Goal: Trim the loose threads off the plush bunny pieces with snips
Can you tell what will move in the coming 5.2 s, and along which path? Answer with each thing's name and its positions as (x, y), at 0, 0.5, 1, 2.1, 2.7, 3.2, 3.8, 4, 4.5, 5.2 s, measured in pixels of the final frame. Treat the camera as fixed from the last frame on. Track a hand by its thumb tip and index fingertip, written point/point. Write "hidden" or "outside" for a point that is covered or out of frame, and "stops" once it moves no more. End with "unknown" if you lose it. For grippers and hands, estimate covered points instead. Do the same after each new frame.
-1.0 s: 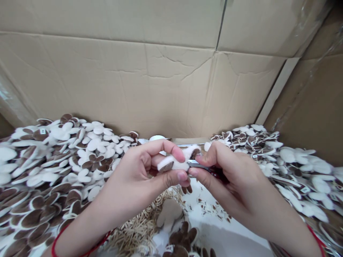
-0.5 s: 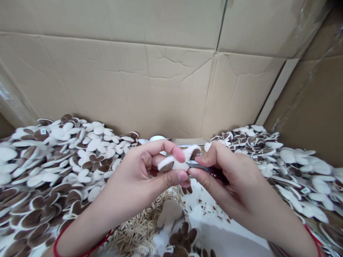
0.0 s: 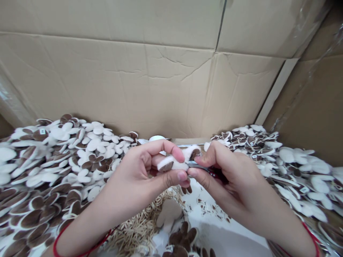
red-handled thread snips: (209, 170) (209, 171) (209, 171) (209, 171) (210, 168) (217, 164) (227, 160) (216, 159) (217, 163) (219, 159)
brown and white plush bunny piece: (180, 160) (180, 161) (181, 161) (180, 161) (178, 159) (178, 162) (179, 153) (180, 158) (181, 169) (179, 157)
left hand: (191, 174)/(182, 163) (192, 176)/(182, 164) (192, 176)/(183, 165) (191, 178)/(182, 165) (189, 170)/(183, 161) (188, 172)/(183, 167) (178, 151)/(179, 152) (186, 160)/(188, 155) (184, 158)/(197, 166) (191, 163)/(188, 147)
right hand: (194, 171)/(205, 181) (193, 171)/(203, 183) (193, 171)/(204, 184) (193, 174)/(206, 183) (191, 169)/(189, 171) (195, 169)/(200, 173) (193, 174)/(194, 149) (188, 161)/(191, 168) (187, 174)/(198, 182) (185, 164)/(186, 168)

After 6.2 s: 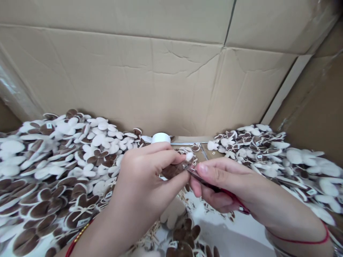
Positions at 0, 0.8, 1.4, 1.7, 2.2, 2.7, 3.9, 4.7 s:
red-handled thread snips: (213, 186) (216, 186) (211, 181) (211, 183) (212, 182) (218, 177) (218, 182) (212, 180)
brown and white plush bunny piece: (177, 167) (179, 168) (178, 168) (177, 168) (176, 163) (179, 156) (178, 164) (177, 164)
left hand: (182, 165)/(186, 176) (184, 164)/(186, 169) (183, 163)/(187, 173) (180, 164)/(184, 173) (181, 160)/(186, 169) (181, 160)/(182, 152) (181, 158)/(185, 165) (178, 162)/(184, 169)
right hand: (192, 163)/(200, 196) (191, 161)/(204, 197) (189, 162)/(206, 194) (187, 161)/(205, 193) (189, 162)/(206, 193) (194, 155)/(211, 188) (193, 155)/(211, 195) (189, 161)/(206, 189)

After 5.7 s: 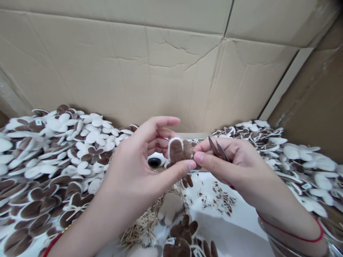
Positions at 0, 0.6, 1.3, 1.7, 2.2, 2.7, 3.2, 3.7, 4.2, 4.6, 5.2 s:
red-handled thread snips: (221, 153) (224, 152) (225, 143) (223, 156) (221, 158) (207, 181) (220, 176) (210, 156) (218, 152) (215, 157) (208, 167)
brown and white plush bunny piece: (181, 151) (190, 162) (186, 145) (191, 141) (189, 160) (192, 167) (184, 180) (186, 145) (185, 149) (185, 146) (189, 147)
left hand: (193, 160)/(185, 135) (200, 155)/(204, 177) (188, 157)/(185, 132) (193, 162)/(187, 119) (188, 157)/(195, 148) (180, 154)/(179, 170) (183, 150)/(180, 167) (178, 147)/(182, 157) (177, 148)/(180, 160) (176, 144)/(182, 153) (181, 151)/(185, 157)
right hand: (191, 157)/(197, 171) (196, 150)/(208, 165) (193, 146)/(199, 146) (185, 167)/(198, 153) (192, 154)/(197, 167) (191, 165)/(189, 174) (200, 162)/(194, 170) (176, 164)/(191, 170) (190, 151)/(211, 175) (186, 158)/(197, 174) (196, 169)/(199, 173)

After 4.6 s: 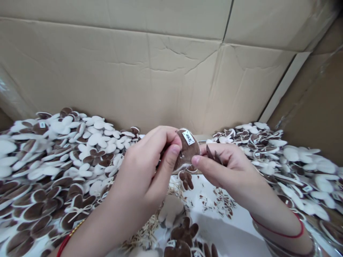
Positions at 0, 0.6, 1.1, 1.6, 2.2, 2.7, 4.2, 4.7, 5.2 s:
red-handled thread snips: (215, 158) (208, 169) (206, 170) (207, 170) (208, 169) (209, 170) hidden (268, 112) (272, 116)
brown and white plush bunny piece: (186, 148) (190, 150) (192, 150) (192, 151) (189, 149) (189, 149) (161, 220) stops
left hand: (177, 146)/(183, 155) (182, 153)/(186, 159) (182, 156)/(187, 163) (182, 155)/(188, 162) (181, 151)/(188, 156) (181, 151)/(186, 158) (200, 183)/(204, 196) (193, 169)/(175, 203) (185, 187)/(192, 178)
right hand: (186, 160)/(197, 176) (196, 171)/(199, 175) (195, 175)/(203, 182) (196, 175)/(202, 181) (196, 172)/(200, 177) (199, 175)/(202, 180) unknown

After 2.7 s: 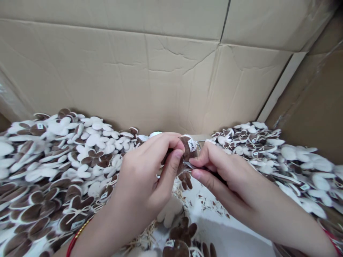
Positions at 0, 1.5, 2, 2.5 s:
red-handled thread snips: (206, 170) hidden (265, 111) (269, 116)
brown and white plush bunny piece: (187, 149) (160, 220) stops
left hand: (178, 152)/(184, 158) (197, 183)/(201, 195) (190, 169)/(173, 203) (184, 187)/(191, 178)

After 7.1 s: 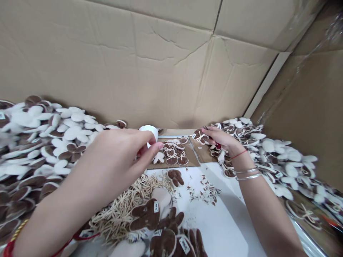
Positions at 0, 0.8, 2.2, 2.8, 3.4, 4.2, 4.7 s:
red-handled thread snips: (214, 140) (212, 156) (192, 158) (198, 152) (207, 157) (210, 156) (224, 171)
brown and white plush bunny piece: (201, 136) (180, 142) (178, 146) (177, 153) (185, 166) (188, 168) (215, 134)
left hand: (161, 145)/(154, 151) (177, 156)/(169, 147) (171, 151)/(166, 161) (184, 166)/(170, 178) (186, 157)/(181, 172) (179, 162)/(162, 173) (150, 160)/(134, 176)
right hand: (197, 134)/(196, 134) (193, 133)/(186, 147) (170, 153)/(177, 153) (180, 165)/(184, 144) (191, 162)/(197, 151) (197, 164)/(198, 152) (221, 134)/(224, 132)

